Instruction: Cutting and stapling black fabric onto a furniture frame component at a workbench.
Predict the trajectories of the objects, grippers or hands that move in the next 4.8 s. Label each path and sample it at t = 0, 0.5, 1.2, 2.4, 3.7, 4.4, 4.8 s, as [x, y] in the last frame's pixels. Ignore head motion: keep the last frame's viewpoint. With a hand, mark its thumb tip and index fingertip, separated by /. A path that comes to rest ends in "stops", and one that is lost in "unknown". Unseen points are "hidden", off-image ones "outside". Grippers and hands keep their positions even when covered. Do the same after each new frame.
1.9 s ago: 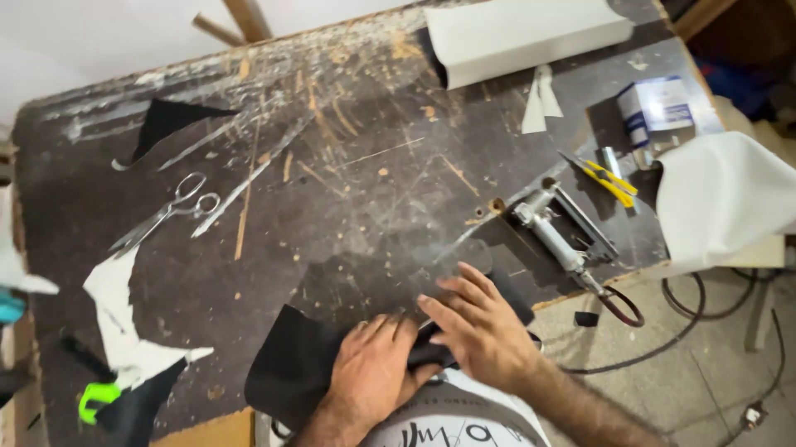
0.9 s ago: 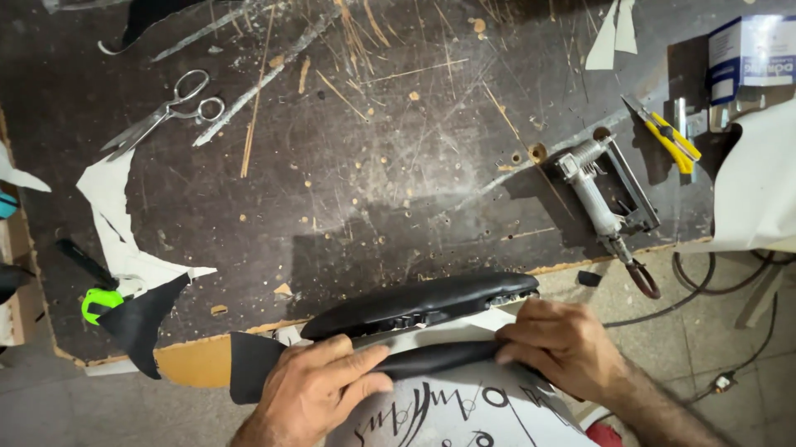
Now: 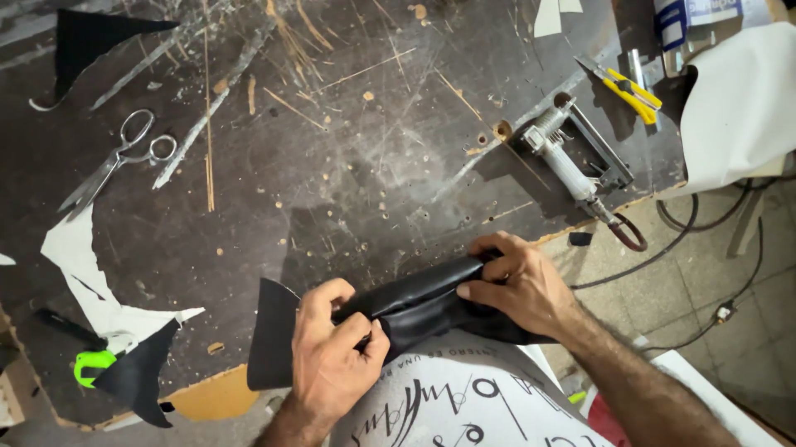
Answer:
black fabric-covered seat panel: [417, 308] [437, 297] [436, 297] [408, 296] [387, 292] [435, 309] [447, 300]
pneumatic staple gun: [570, 158] [570, 158] [656, 210] [528, 374] [493, 391] [595, 296] [558, 200]
left hand: [371, 320]/[358, 335] [369, 354]/[430, 299] [388, 330]/[433, 298] [380, 324]/[395, 313] [363, 319]/[370, 314] [433, 332]/[426, 277] [443, 295]/[400, 277]
right hand: [458, 289]/[483, 299] [462, 290]/[490, 297] [636, 243]/[647, 237] [501, 416]/[508, 395] [480, 420]/[492, 428] [574, 331]/[585, 345] [562, 238]/[573, 188]

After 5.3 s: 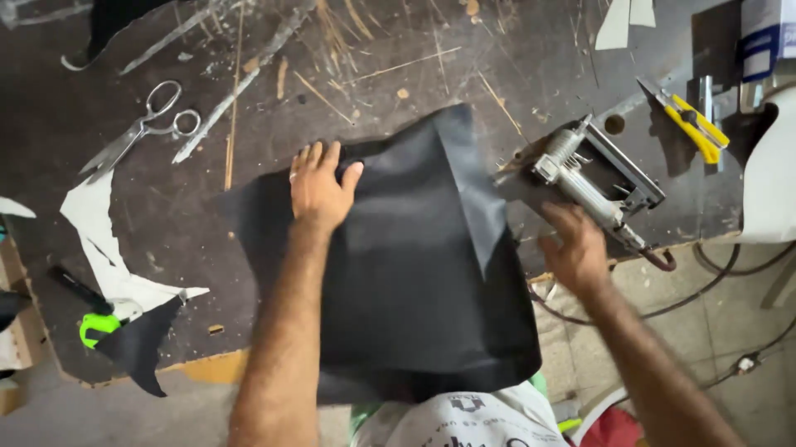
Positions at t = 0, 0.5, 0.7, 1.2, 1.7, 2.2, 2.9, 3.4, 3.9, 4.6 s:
black fabric-covered seat panel: [392, 267] [369, 270] [355, 240] [349, 210] [350, 222] [349, 213] [328, 216] [304, 237] [295, 254] [329, 238]
metal scissors: [138, 129] [138, 129] [138, 129] [138, 129] [138, 129] [138, 129] [138, 129] [138, 129] [285, 215] [507, 345]
left hand: [360, 166]/[337, 144] [352, 334]/[314, 302] [343, 304]/[302, 278] [319, 340]/[276, 334] [310, 344]/[306, 335] [276, 323]/[251, 322] [378, 295]/[359, 244] [377, 304]/[357, 251] [382, 314]/[356, 292] [427, 321]/[376, 327]
right hand: [538, 238]/[540, 208] [489, 338]/[499, 329] [492, 290]/[504, 287] [507, 245]/[512, 245] [500, 254]/[519, 261] [478, 298]/[486, 292] [374, 295]/[373, 243] [245, 191]/[242, 189] unknown

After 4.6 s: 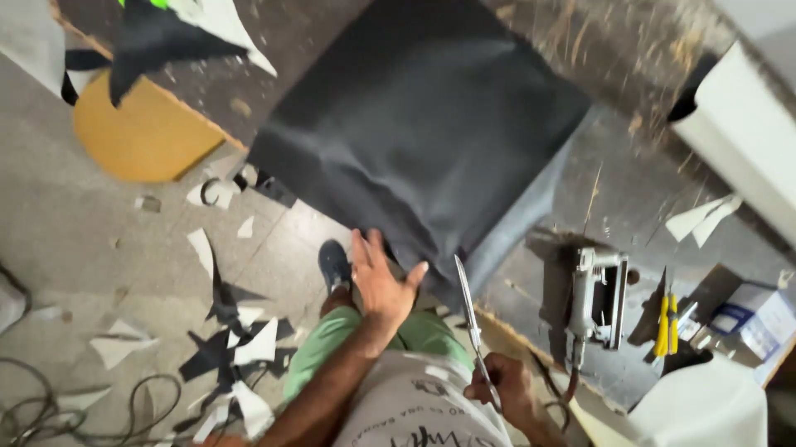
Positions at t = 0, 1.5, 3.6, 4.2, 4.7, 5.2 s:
black fabric-covered seat panel: [423, 137] [422, 137] [436, 96] [436, 96] [416, 136] [425, 177]
metal scissors: [475, 335] [451, 290] [304, 188] [280, 111] [564, 6] [564, 6]
left hand: [423, 267]/[378, 236] [431, 293]/[423, 279] unknown
right hand: [468, 389]/[477, 386] [450, 333]/[464, 338] [317, 210]/[347, 200] [304, 156]/[322, 145] [519, 56]/[540, 34] [506, 216]/[532, 232]

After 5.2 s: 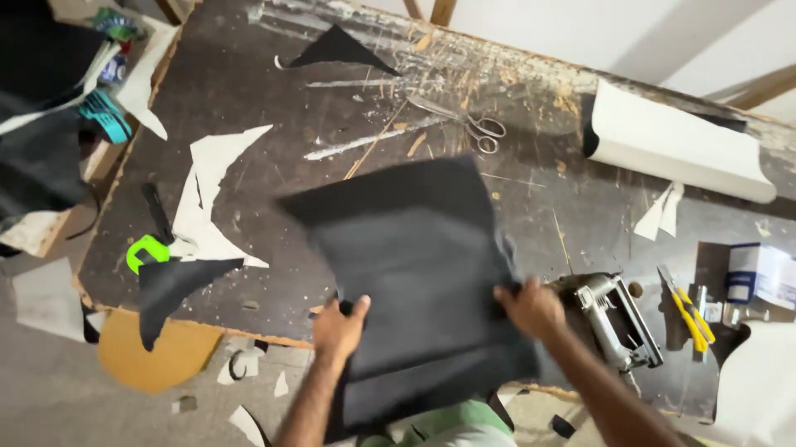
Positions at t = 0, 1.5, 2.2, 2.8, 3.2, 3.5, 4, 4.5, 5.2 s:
black fabric-covered seat panel: [417, 292] [410, 290] [402, 233] [407, 254] [404, 265] [402, 270] [409, 245] [537, 249] [480, 303]
pneumatic staple gun: [613, 323] [613, 323] [613, 323] [613, 323] [613, 323] [613, 323] [613, 323] [613, 323] [589, 373]
left hand: [365, 298]/[344, 303] [316, 216]/[304, 222] [309, 201]/[289, 195] [407, 238]/[404, 235] [406, 233]/[394, 237] [404, 233]/[393, 235] [411, 196]/[398, 206] [497, 272]/[482, 268] [482, 289]/[484, 288]
right hand: [499, 291]/[528, 293] [484, 246]/[494, 235] [470, 204]/[452, 207] [413, 236]/[418, 231] [415, 235]/[419, 237] [412, 233]/[419, 237] [431, 183]/[438, 192] [540, 246]/[526, 247] [590, 391]/[600, 400]

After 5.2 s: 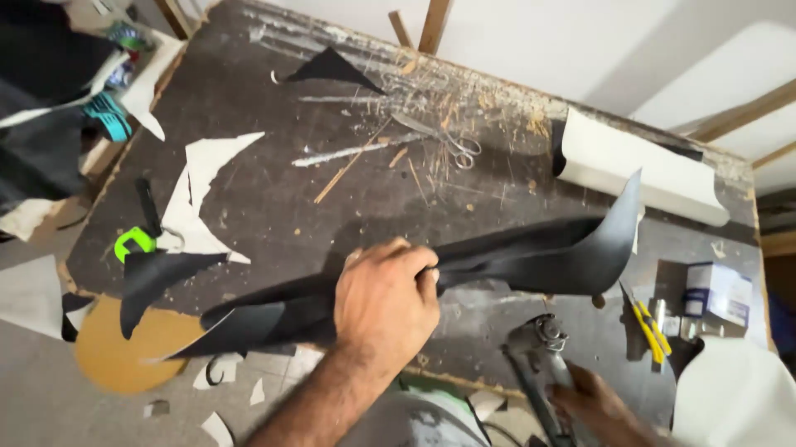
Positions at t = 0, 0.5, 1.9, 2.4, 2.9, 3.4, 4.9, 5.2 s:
black fabric-covered seat panel: [423, 283] [380, 294] [473, 264] [560, 291] [543, 275] [539, 273] [537, 266] [559, 259]
pneumatic staple gun: [547, 372] [523, 301] [625, 334] stops
left hand: [431, 275]/[432, 275] [422, 271]/[433, 267] [423, 294]/[422, 267] [582, 267]/[614, 229] [594, 276]/[610, 274] [554, 239]/[537, 250] [527, 304]/[488, 294] [534, 294]/[498, 290]
right hand: [548, 390]/[557, 399] [524, 361]/[549, 377] [584, 266]/[591, 244] [646, 283]/[625, 277] [627, 264]/[655, 285] [606, 258]/[613, 257] [570, 268]/[590, 265] [588, 288]/[587, 273]

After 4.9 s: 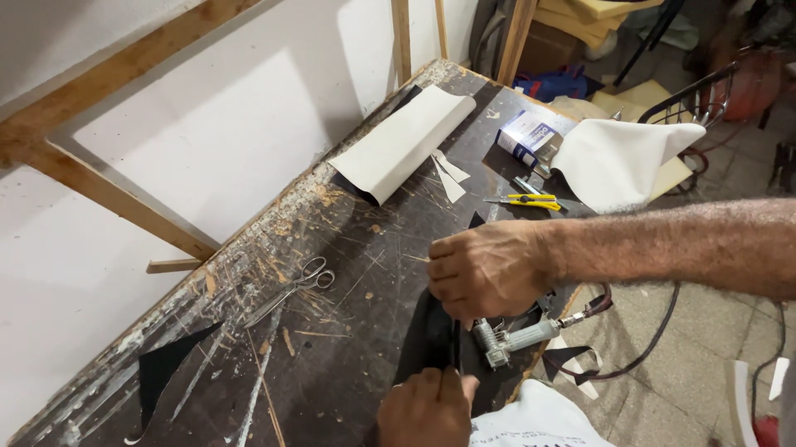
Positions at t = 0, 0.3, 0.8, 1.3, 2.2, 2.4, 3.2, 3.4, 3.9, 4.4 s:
black fabric-covered seat panel: [442, 341] [443, 332] [446, 330] [442, 355] [456, 368] [466, 376] [454, 393] [454, 396] [416, 390] [356, 426]
pneumatic staple gun: [512, 338] [512, 338] [512, 338] [512, 338] [640, 318] [631, 317] [606, 347] [603, 362] [510, 333] [432, 388]
left hand: [470, 365]/[448, 395] [463, 364]/[447, 389] [465, 360]/[449, 374] [466, 332]/[422, 293] [490, 293]/[472, 244] [500, 300]/[484, 252] [489, 304]/[480, 263] [492, 304]/[479, 262] [430, 307]/[415, 261] [336, 353]/[328, 332]
right hand: [455, 325]/[460, 302] [476, 338]/[463, 329] [464, 323]/[459, 315] [449, 298]/[454, 304] [640, 339]/[657, 324] [647, 349]/[653, 306] [623, 362]/[604, 324] [629, 382]/[598, 335] [536, 352]/[512, 321] outside

